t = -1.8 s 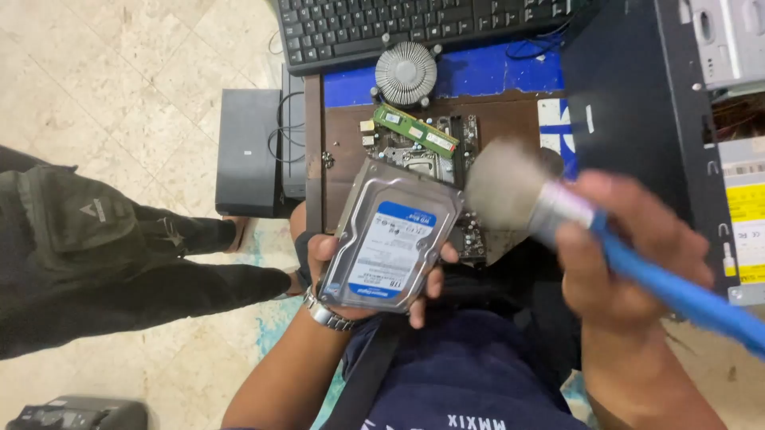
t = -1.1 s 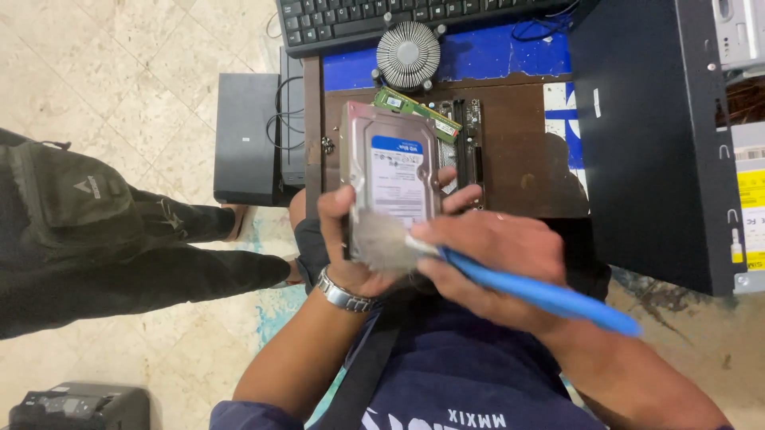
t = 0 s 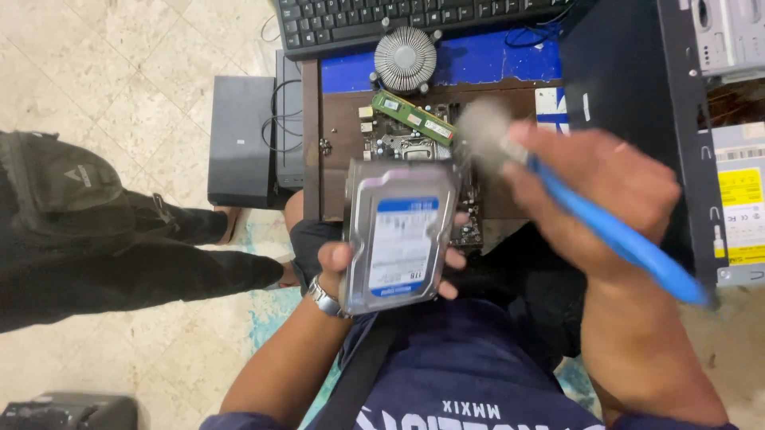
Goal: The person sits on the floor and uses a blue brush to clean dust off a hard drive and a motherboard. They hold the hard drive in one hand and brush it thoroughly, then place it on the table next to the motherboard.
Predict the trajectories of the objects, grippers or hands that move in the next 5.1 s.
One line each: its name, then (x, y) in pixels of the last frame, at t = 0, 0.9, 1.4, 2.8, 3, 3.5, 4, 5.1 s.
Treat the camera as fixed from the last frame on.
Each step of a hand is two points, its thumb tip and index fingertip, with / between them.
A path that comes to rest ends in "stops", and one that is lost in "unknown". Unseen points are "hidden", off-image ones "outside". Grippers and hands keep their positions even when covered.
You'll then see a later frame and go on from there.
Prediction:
hard drive: (399, 235) (384, 236) (382, 250) (386, 250) (389, 248) (375, 296) (367, 212) (399, 183)
blue-handled brush: (571, 201) (540, 205) (545, 232) (552, 195) (558, 187) (641, 118) (659, 164) (637, 262)
left hand: (344, 254)/(450, 197) (360, 274)/(418, 191) (349, 317)/(405, 195) (370, 307)/(404, 194) (375, 300)/(405, 194) (323, 351)/(401, 223) (302, 231)/(406, 153) (392, 192)/(388, 183)
right hand: (513, 164)/(516, 133) (477, 188)/(474, 161) (465, 246)/(450, 215) (479, 199)/(467, 169) (484, 190)/(471, 156) (612, 107)/(612, 78) (668, 277)/(676, 238) (611, 289)/(589, 256)

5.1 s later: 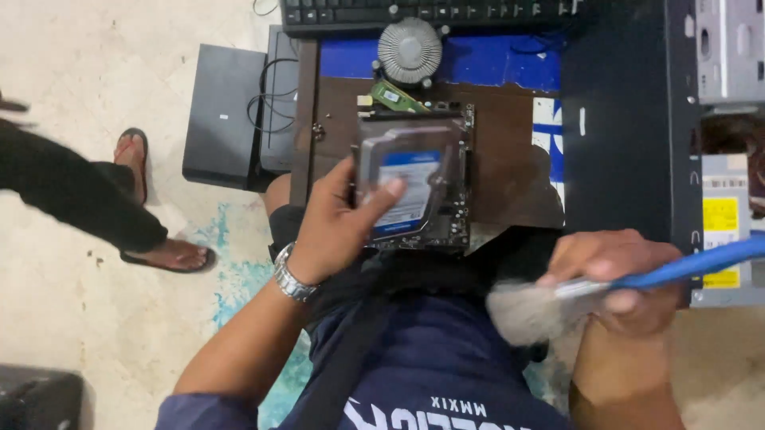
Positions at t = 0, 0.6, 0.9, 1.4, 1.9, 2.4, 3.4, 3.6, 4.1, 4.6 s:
hard drive: (404, 177) (444, 214) (425, 220) (375, 228) (384, 239) (392, 243) (431, 280) (436, 289) (424, 250) (425, 249)
blue-handled brush: (639, 281) (710, 266) (662, 271) (589, 209) (464, 199) (524, 193) (518, 246) (508, 250) (483, 221) (497, 203)
left hand: (397, 186)/(392, 176) (447, 223)/(487, 201) (431, 232)/(474, 208) (377, 261)/(402, 255) (375, 260)/(413, 259) (383, 271)/(422, 269) (419, 296)/(457, 298) (426, 300)/(463, 303) (421, 269)/(455, 267) (420, 270)/(456, 269)
right hand: (609, 305)/(592, 270) (731, 288)/(730, 237) (644, 268)/(664, 220) (543, 172)/(555, 137) (405, 193)/(401, 162) (446, 165)/(445, 134) (437, 258)/(432, 225) (430, 258)/(421, 231) (431, 207)/(425, 183) (434, 201)/(421, 169)

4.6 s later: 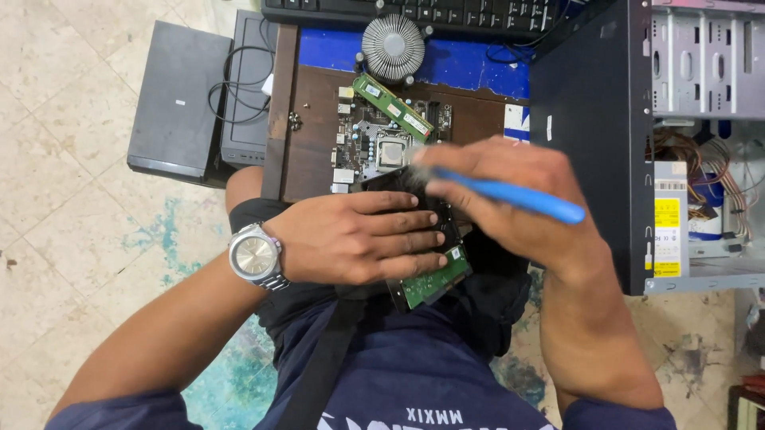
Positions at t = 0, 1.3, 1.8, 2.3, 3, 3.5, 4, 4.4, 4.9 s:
hard drive: (414, 236) (429, 263) (349, 167) (392, 189) (395, 194) (386, 169) (382, 173) (409, 185) (410, 181)
blue-handled brush: (490, 189) (668, 198) (571, 234) (493, 296) (486, 283) (570, 265) (558, 273) (515, 281) (504, 279)
left hand: (407, 258)/(444, 257) (422, 283)/(453, 285) (307, 170)/(348, 144) (355, 208)/(385, 134) (399, 215)/(405, 137) (340, 157)/(407, 122) (331, 154)/(417, 139) (367, 160)/(432, 172) (376, 149)/(433, 159)
right hand: (427, 186)/(417, 153) (621, 162)/(642, 118) (528, 213)/(527, 174) (433, 262)/(436, 241) (457, 250)/(440, 250) (496, 240)/(503, 211) (491, 283)/(511, 220) (441, 291)/(438, 249) (424, 282)/(421, 242)

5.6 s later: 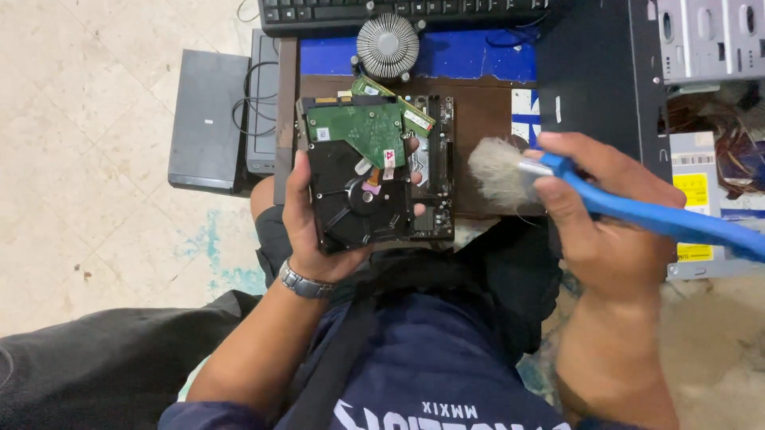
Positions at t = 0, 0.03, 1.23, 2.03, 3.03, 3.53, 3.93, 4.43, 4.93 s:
hard drive: (359, 174) (359, 175) (374, 201) (387, 209) (388, 197) (390, 201) (391, 199) (394, 214) (405, 212)
blue-handled brush: (610, 205) (612, 205) (523, 229) (607, 194) (600, 195) (580, 203) (611, 189) (623, 197) (602, 239)
left hand: (301, 156)/(380, 135) (299, 156)/(377, 136) (327, 198)/(384, 189) (384, 262)/(407, 219) (376, 240)/(372, 230) (366, 238)/(361, 235) (370, 236)/(358, 233) (363, 250)/(418, 185) (374, 252)/(424, 181)
right hand: (536, 180)/(545, 144) (550, 175)/(560, 138) (466, 199)/(464, 176) (541, 182)/(566, 114) (519, 183)/(531, 126) (497, 198)/(507, 145) (522, 172)/(534, 122) (540, 211)/(535, 143) (540, 278)/(532, 197)

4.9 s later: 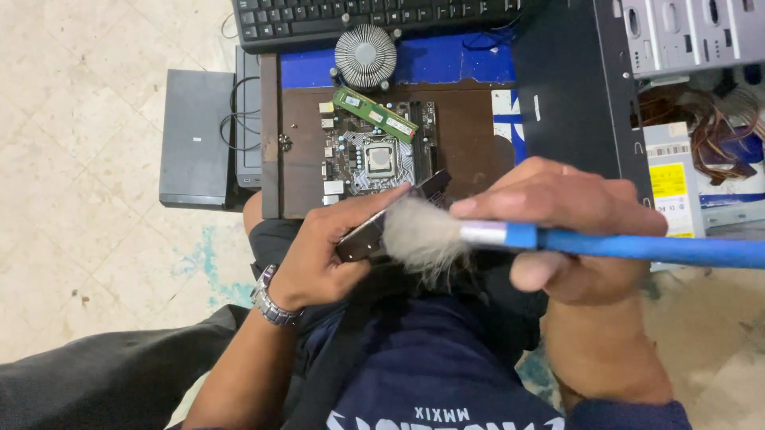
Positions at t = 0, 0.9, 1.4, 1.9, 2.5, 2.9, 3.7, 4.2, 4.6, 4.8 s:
hard drive: (390, 221) (374, 220) (372, 202) (358, 193) (344, 182) (342, 183) (373, 193) (361, 180) (341, 180) (341, 181)
blue-handled brush: (574, 241) (619, 176) (589, 216) (524, 216) (543, 208) (522, 218) (514, 237) (503, 219) (523, 217) (475, 231)
left hand: (362, 262)/(406, 190) (360, 257)/(384, 241) (363, 245)/(384, 217) (352, 232)/(381, 213) (343, 220)/(356, 197) (338, 220)/(340, 198) (368, 219)/(382, 185) (367, 229)/(358, 178) (370, 238)/(365, 190) (375, 236)/(375, 199)
right hand: (517, 282)/(505, 203) (573, 137)/(585, 100) (550, 191)/(567, 139) (462, 199)/(467, 156) (471, 197)/(470, 158) (464, 208)/(458, 174) (453, 230)/(448, 201) (450, 208)/(453, 171) (469, 184)/(483, 153) (428, 218)/(424, 190)

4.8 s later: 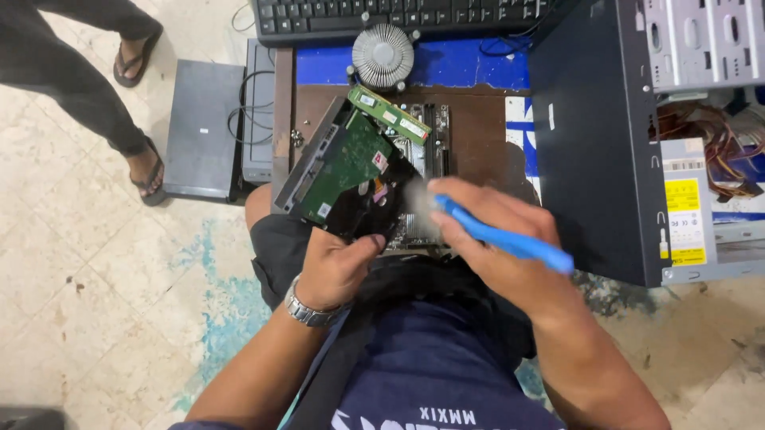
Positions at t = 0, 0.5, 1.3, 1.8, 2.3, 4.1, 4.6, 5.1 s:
hard drive: (349, 176) (356, 171) (373, 185) (374, 184) (357, 177) (375, 169) (369, 194) (354, 185)
blue-handled brush: (484, 231) (476, 264) (515, 240) (494, 246) (489, 235) (448, 196) (474, 201) (439, 193)
left hand: (381, 233)/(382, 195) (336, 208)/(372, 175) (292, 231)/(374, 166) (290, 221)/(384, 171) (344, 195)/(373, 165) (346, 165)/(369, 148) (298, 180)/(345, 172) (300, 178)/(319, 170)
right hand: (437, 216)/(434, 187) (417, 267)/(409, 240) (451, 226)/(461, 187) (436, 229)/(442, 198) (434, 208)/(440, 178) (477, 188)/(468, 151) (420, 197)/(421, 171) (391, 201)/(402, 165)

